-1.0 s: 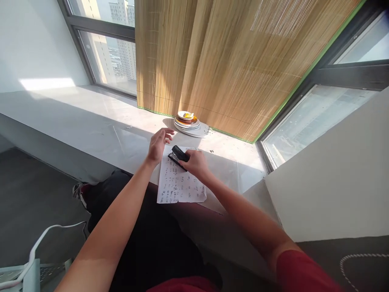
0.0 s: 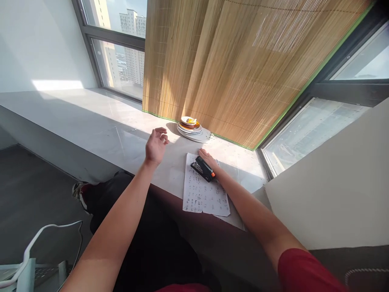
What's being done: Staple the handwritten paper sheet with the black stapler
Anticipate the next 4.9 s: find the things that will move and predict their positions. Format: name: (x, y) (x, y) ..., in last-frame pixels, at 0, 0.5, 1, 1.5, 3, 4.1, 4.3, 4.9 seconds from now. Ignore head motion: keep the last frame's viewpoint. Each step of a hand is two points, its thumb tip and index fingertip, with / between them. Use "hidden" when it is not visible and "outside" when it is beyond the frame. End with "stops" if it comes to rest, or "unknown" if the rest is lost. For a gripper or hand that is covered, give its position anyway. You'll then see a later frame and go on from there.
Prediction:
black stapler: (204, 169) (204, 169) (204, 169) (184, 161) (183, 163) (195, 158) (193, 160) (192, 157)
handwritten paper sheet: (204, 186) (169, 177) (189, 181) stops
left hand: (154, 128)/(163, 132) (152, 128)/(157, 136) (173, 144)/(169, 153) (173, 155)/(174, 156) (171, 146)/(173, 150) (169, 145)/(170, 142) (182, 148)/(179, 146) (193, 161)/(193, 157)
right hand: (198, 158)/(196, 152) (164, 149)/(166, 142) (182, 153)/(182, 147) (186, 166)/(190, 162) (186, 168)/(187, 159) (199, 162)/(202, 162) (193, 164)/(199, 161) (188, 165)/(184, 163)

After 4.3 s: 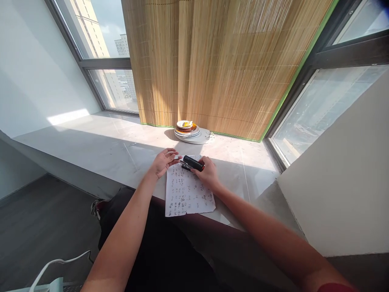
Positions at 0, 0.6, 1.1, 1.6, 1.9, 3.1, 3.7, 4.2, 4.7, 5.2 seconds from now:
left hand: (177, 154)/(175, 152) (187, 166)/(189, 161) (170, 150)/(171, 151) (167, 157)/(170, 156) (170, 152)/(171, 154) (183, 166)/(183, 166) (185, 165)/(184, 164) (184, 164)/(184, 163) (183, 158)/(180, 151) (184, 163)/(183, 162)
right hand: (192, 168)/(198, 164) (185, 171)/(180, 170) (213, 154)/(210, 155) (214, 161)/(210, 158) (205, 154)/(202, 155) (193, 169)/(189, 161) (193, 169)/(190, 161) stops

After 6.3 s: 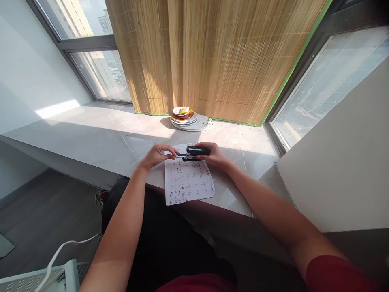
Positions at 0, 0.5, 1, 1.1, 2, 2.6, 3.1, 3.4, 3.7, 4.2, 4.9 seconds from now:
black stapler: (197, 152) (188, 161) (201, 162) (207, 164) (186, 161) (186, 161) (186, 161) (186, 161) (184, 158) (216, 156) (208, 159)
handwritten paper sheet: (188, 175) (188, 175) (200, 181) (205, 183) (174, 176) (187, 177) stops
left hand: (177, 158)/(175, 158) (182, 163)/(181, 156) (176, 152)/(176, 149) (176, 152)/(175, 150) (159, 136)/(161, 138) (170, 150)/(172, 149) (170, 153)/(171, 151) (170, 153)/(171, 151) (170, 153)/(171, 151) (190, 167)/(197, 165) (197, 179)/(208, 171)
right hand: (196, 157)/(194, 148) (186, 164)/(183, 156) (200, 170)/(200, 166) (206, 171)/(207, 167) (163, 150)/(161, 143) (175, 151)/(173, 141) (194, 157)/(187, 150) (193, 151)/(191, 152) (182, 162)/(181, 156) (214, 161)/(211, 157) (202, 161)/(197, 158)

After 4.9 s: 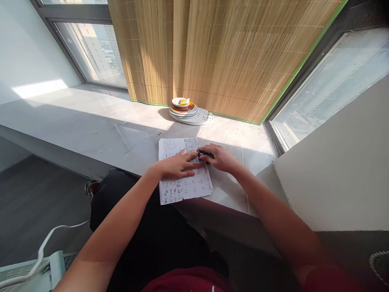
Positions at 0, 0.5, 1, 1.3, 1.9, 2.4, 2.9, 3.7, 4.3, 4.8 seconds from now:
black stapler: (207, 154) (205, 156) (205, 157) (201, 159) (217, 146) (185, 157) (188, 158) (186, 158) (190, 147) (196, 148)
left hand: (194, 175)/(206, 166) (195, 175)/(206, 166) (195, 175)/(206, 167) (194, 175)/(205, 168) (187, 163)/(192, 161) (171, 143)/(176, 144) (167, 140)/(170, 139) (163, 141)/(163, 135) (170, 137)/(178, 139) (170, 143)/(172, 138)
right hand: (201, 156)/(196, 152) (199, 157)/(194, 155) (200, 158)/(195, 158) (199, 160)/(195, 162) (217, 148)/(219, 147) (184, 161)/(182, 156) (201, 156)/(193, 150) (190, 159)/(186, 152) (197, 154)/(185, 151) (196, 151)/(192, 144)

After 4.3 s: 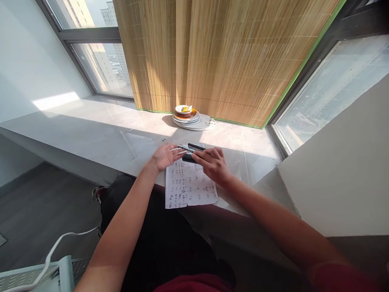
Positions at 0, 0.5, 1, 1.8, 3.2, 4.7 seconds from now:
black stapler: (194, 152) (195, 154) (191, 166) (188, 167) (194, 167) (201, 156)
left hand: (174, 143)/(182, 145) (174, 149)/(177, 143) (182, 146)/(179, 140) (186, 152)/(184, 145) (162, 145)/(163, 145) (188, 158)/(188, 156)
right hand: (200, 159)/(189, 156) (200, 156)/(196, 150) (192, 169)/(189, 159) (191, 162)/(183, 152) (192, 168)/(188, 158) (198, 160)/(197, 155)

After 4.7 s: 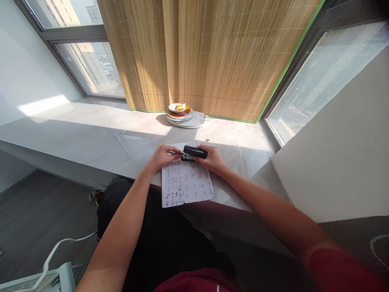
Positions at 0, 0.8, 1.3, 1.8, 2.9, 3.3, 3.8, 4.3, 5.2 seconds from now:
black stapler: (194, 153) (191, 157) (177, 163) (177, 162) (177, 162) (177, 162) (177, 162) (185, 160) (216, 156)
handwritten paper sheet: (186, 176) (186, 176) (185, 177) (213, 177) (183, 174) (191, 172) (190, 172) (190, 172) (185, 171)
left hand: (184, 156)/(183, 154) (183, 158)/(182, 155) (161, 145)/(164, 140) (161, 147)/(166, 143) (150, 140)/(151, 137) (164, 148)/(169, 147) (166, 152)/(169, 150) (166, 152)/(169, 150) (193, 169)/(208, 166)
right hand: (193, 158)/(192, 152) (190, 162)/(190, 154) (181, 167)/(178, 161) (219, 147)/(212, 152) (174, 149)/(172, 140) (180, 148)/(177, 140) (202, 155)/(196, 153) (188, 165)/(182, 155) (219, 159)/(210, 153)

